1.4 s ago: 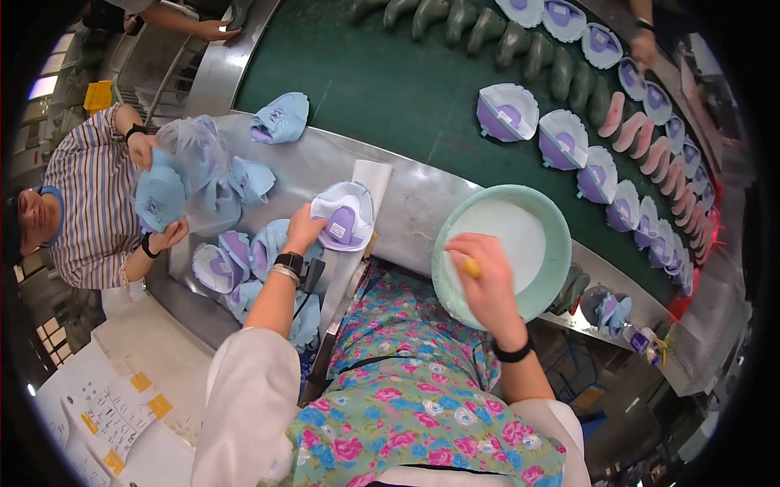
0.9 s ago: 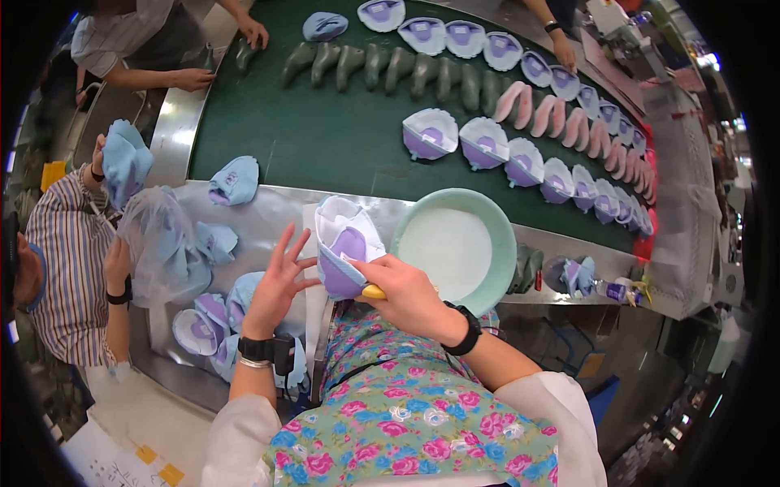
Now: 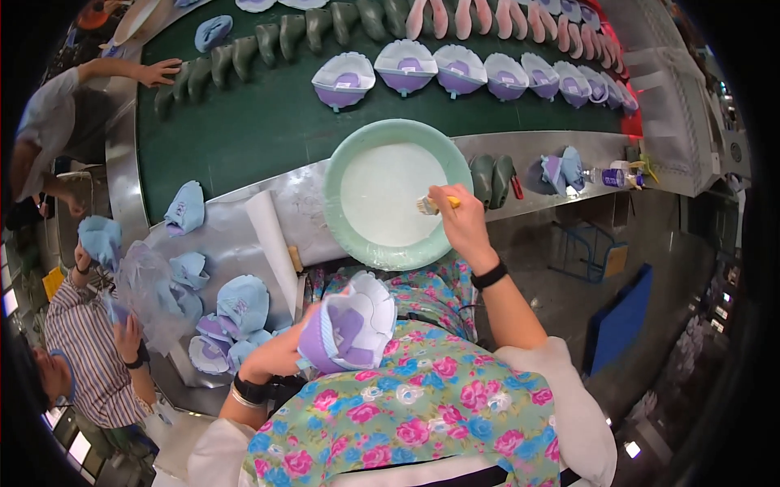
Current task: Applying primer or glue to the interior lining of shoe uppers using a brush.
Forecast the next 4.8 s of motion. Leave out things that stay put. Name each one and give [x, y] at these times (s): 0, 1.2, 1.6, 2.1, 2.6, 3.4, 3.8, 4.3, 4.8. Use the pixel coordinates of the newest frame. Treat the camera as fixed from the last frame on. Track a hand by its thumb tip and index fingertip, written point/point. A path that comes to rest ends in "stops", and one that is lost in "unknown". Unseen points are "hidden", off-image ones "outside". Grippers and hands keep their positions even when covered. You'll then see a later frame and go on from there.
yellow-handled brush: [439, 203] [434, 252] [453, 195] [421, 193] [458, 192] [359, 182] [350, 229] [403, 226] [402, 197]
blue and purple shoe upper: [349, 324] [354, 224] [343, 226] [378, 262] [287, 107] [320, 88] stops
blue and purple shoe upper: [185, 207] [185, 207] [185, 207] [185, 207] [185, 207] [241, 179] [309, 188] [311, 296] [313, 306]
left hand: [334, 360]/[342, 303] [325, 249]/[313, 219] [298, 244]/[311, 233] [356, 257]/[368, 246] [282, 123]/[277, 118] [234, 186]/[247, 178] [307, 223]/[326, 202] [306, 310]/[293, 266] [293, 322]/[301, 302]
right hand: [430, 198]/[432, 196] [430, 241]/[434, 251] [449, 193]/[453, 189] [418, 192]/[424, 193] [463, 176]/[467, 186] [333, 185]/[331, 172] [334, 242]/[323, 216] [377, 225]/[381, 223] [395, 196]/[401, 193]

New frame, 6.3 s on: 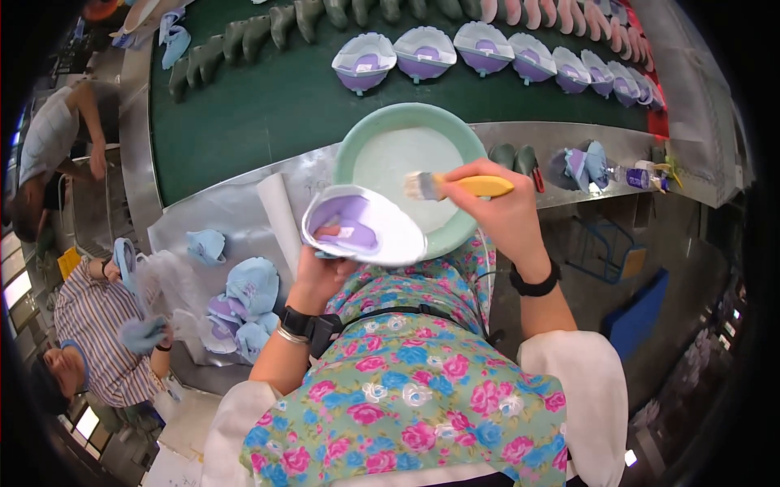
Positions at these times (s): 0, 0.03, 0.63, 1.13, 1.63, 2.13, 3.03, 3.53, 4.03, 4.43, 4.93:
yellow-handled brush: [456, 186] [447, 191] [492, 214] [474, 186] [404, 190] [326, 248] [338, 260] [428, 189] [413, 193] [408, 188] [413, 208]
blue and purple shoe upper: [362, 225] [363, 233] [364, 201] [334, 89] stops
blue and purple shoe upper: [206, 246] [206, 246] [206, 246] [206, 246] [209, 232] [263, 242] [288, 261] [312, 327] [311, 343] [319, 247] [331, 230]
left hand: [330, 226]/[343, 229] [333, 230]/[347, 236] [331, 205]/[345, 201] [326, 133]/[321, 126] [209, 226]/[208, 228] [252, 218]/[284, 199] [319, 283]/[278, 231] [320, 352]/[331, 312] [308, 358]/[317, 343] [301, 268]/[303, 240] [308, 246]/[305, 213]
right hand: [449, 186]/[455, 182] [446, 186]/[451, 180] [491, 198]/[498, 213] [475, 171]/[480, 178] [382, 179]/[384, 190] [309, 258]/[276, 244] [317, 297]/[307, 254] [422, 180]/[424, 179] [411, 197]/[414, 188] [408, 195]/[409, 182] [402, 207]/[408, 206]

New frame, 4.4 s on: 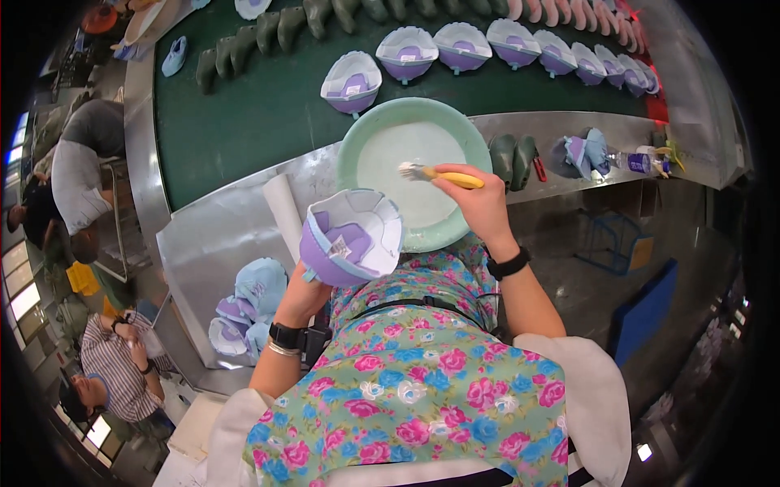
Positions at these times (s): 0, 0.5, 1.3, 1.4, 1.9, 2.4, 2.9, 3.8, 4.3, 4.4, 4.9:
yellow-handled brush: [440, 175] [449, 194] [424, 214] [386, 244] [507, 186] [470, 170] [354, 172] [345, 276] [428, 190] [429, 189] [398, 199]
blue and purple shoe upper: [351, 237] [368, 218] [361, 237] [376, 257] [330, 159] [317, 87] stops
blue and purple shoe upper: [261, 284] [261, 284] [261, 284] [261, 284] [261, 284] [261, 284] [270, 272] [305, 231] [336, 329] [330, 308] [354, 249]
left hand: [330, 260]/[330, 232] [340, 237]/[335, 203] [327, 224]/[351, 227] [355, 212]/[373, 213] [312, 179]/[323, 168] [333, 149]/[323, 140] [254, 240]/[237, 231] [327, 278]/[282, 226] [332, 346]/[344, 313] [315, 332]/[326, 309] [330, 266]/[338, 237]
right hand: [440, 182]/[440, 170] [439, 193]/[444, 192] [425, 229]/[422, 212] [391, 255]/[383, 240] [508, 172]/[512, 184] [472, 154]/[477, 164] [347, 179]/[347, 178] [332, 297]/[318, 271] [425, 192]/[429, 187] [422, 195]/[426, 187] [398, 215]/[397, 195]

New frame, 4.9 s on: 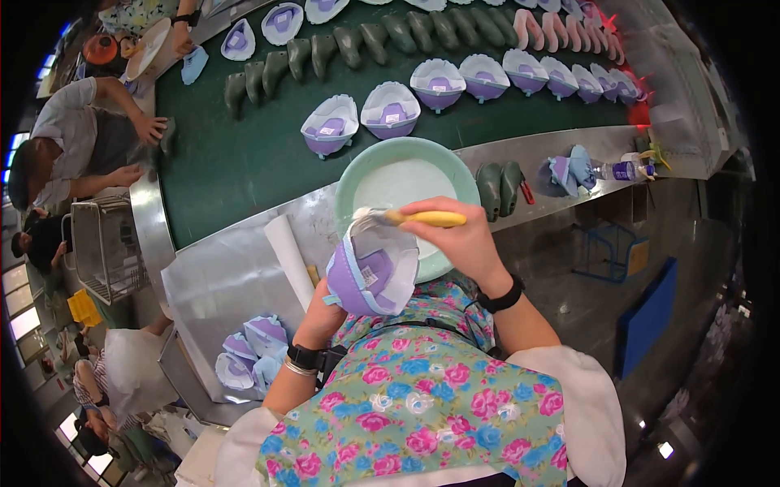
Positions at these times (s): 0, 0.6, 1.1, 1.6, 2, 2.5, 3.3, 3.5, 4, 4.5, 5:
yellow-handled brush: [409, 218] [416, 249] [341, 257] [446, 207] [423, 210] [353, 215] [255, 289] [254, 308] [254, 316] [407, 215] [391, 219]
blue and purple shoe upper: [372, 268] [342, 238] [373, 283] [282, 188] [283, 123] stops
blue and purple shoe upper: [264, 334] [264, 334] [264, 334] [255, 336] [249, 337] [243, 339] [214, 331] [200, 349] [179, 342] [277, 358] [302, 292]
left hand: [351, 286]/[355, 261] [324, 267]/[319, 240] [339, 252]/[362, 255] [273, 207]/[275, 198] [300, 181]/[296, 178] [283, 327]/[277, 334] [247, 314]/[242, 306] [264, 328]/[258, 317] [258, 320]/[207, 294] [306, 361]/[310, 327] [295, 303]/[296, 284]
right hand: [410, 231]/[408, 215] [409, 243]/[418, 246] [349, 270]/[340, 260] [444, 195]/[449, 203] [421, 201]/[427, 204] [331, 193]/[344, 211] [260, 297]/[236, 286] [262, 316]/[231, 306] [256, 344]/[245, 323] [403, 210]/[405, 210] [389, 225]/[393, 214]

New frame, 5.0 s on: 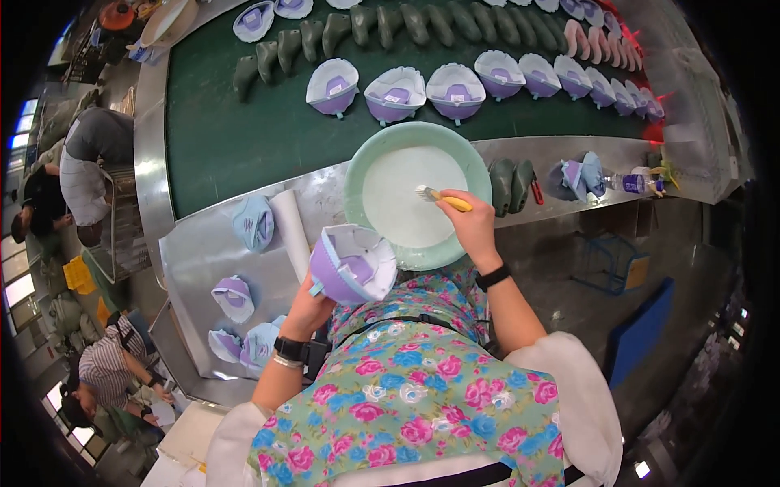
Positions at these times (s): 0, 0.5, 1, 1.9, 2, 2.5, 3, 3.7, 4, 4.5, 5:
yellow-handled brush: [444, 198] [453, 213] [444, 233] [446, 216] [462, 207] [421, 205] [359, 201] [261, 251] [285, 282] [408, 213] [367, 222]
blue and purple shoe upper: [353, 264] [379, 237] [355, 218] [344, 232] [310, 186] [291, 112] stops
blue and purple shoe upper: [253, 223] [253, 223] [253, 223] [253, 223] [253, 223] [253, 223] [235, 230] [235, 236] [253, 266] [302, 320] [315, 260]
left hand: [330, 279]/[331, 258] [349, 253]/[349, 222] [323, 261]/[321, 224] [320, 224]/[333, 212] [292, 202]/[296, 191] [296, 173]/[273, 162] [272, 228]/[244, 222] [286, 283]/[258, 240] [276, 289]/[244, 244] [297, 347]/[306, 318] [297, 271]/[304, 252]
right hand: [441, 204]/[446, 194] [449, 210]/[453, 207] [439, 223]/[446, 234] [446, 203]/[453, 214] [462, 194]/[466, 204] [419, 191]/[423, 203] [338, 189]/[345, 200] [259, 276]/[250, 255] [279, 300]/[285, 286] [401, 211]/[408, 207] [367, 229]/[369, 215]

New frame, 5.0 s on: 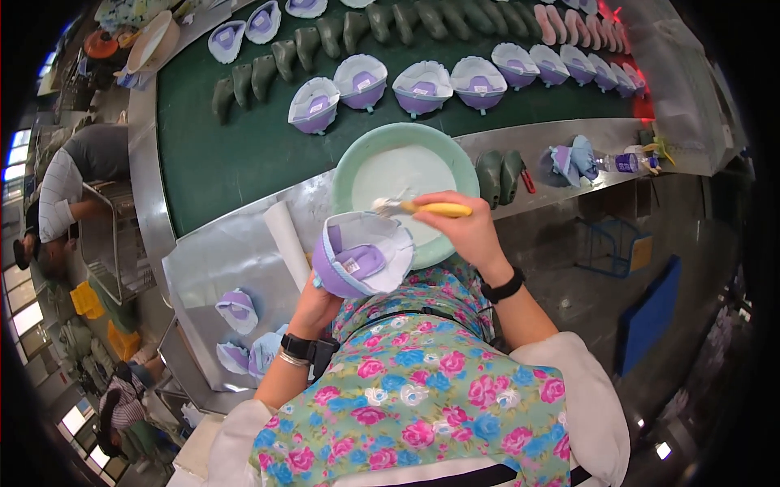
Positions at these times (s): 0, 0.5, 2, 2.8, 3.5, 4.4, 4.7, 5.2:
yellow-handled brush: [422, 208] [432, 229] [441, 195] [341, 196] [282, 270] [396, 207] [361, 218] [377, 240]
blue and purple shoe upper: [362, 254] [357, 225] [273, 177] [272, 150] [272, 131] stops
blue and purple shoe upper: [238, 310] [238, 310] [238, 310] [221, 315] [218, 250] [296, 298] [309, 271] [295, 256]
left hand: [340, 269]/[342, 248] [336, 246]/[327, 215] [271, 200]/[272, 190] [248, 307]/[242, 313] [222, 283]/[201, 261] [284, 307]/[290, 288] [295, 280]/[303, 262] [292, 267]/[293, 243]
right hand: [422, 215]/[422, 201] [427, 222]/[435, 229] [441, 181]/[446, 190] [323, 179]/[330, 191] [278, 271]/[270, 262] [390, 211]/[396, 204] [362, 227]/[362, 212] [366, 238]/[376, 234]

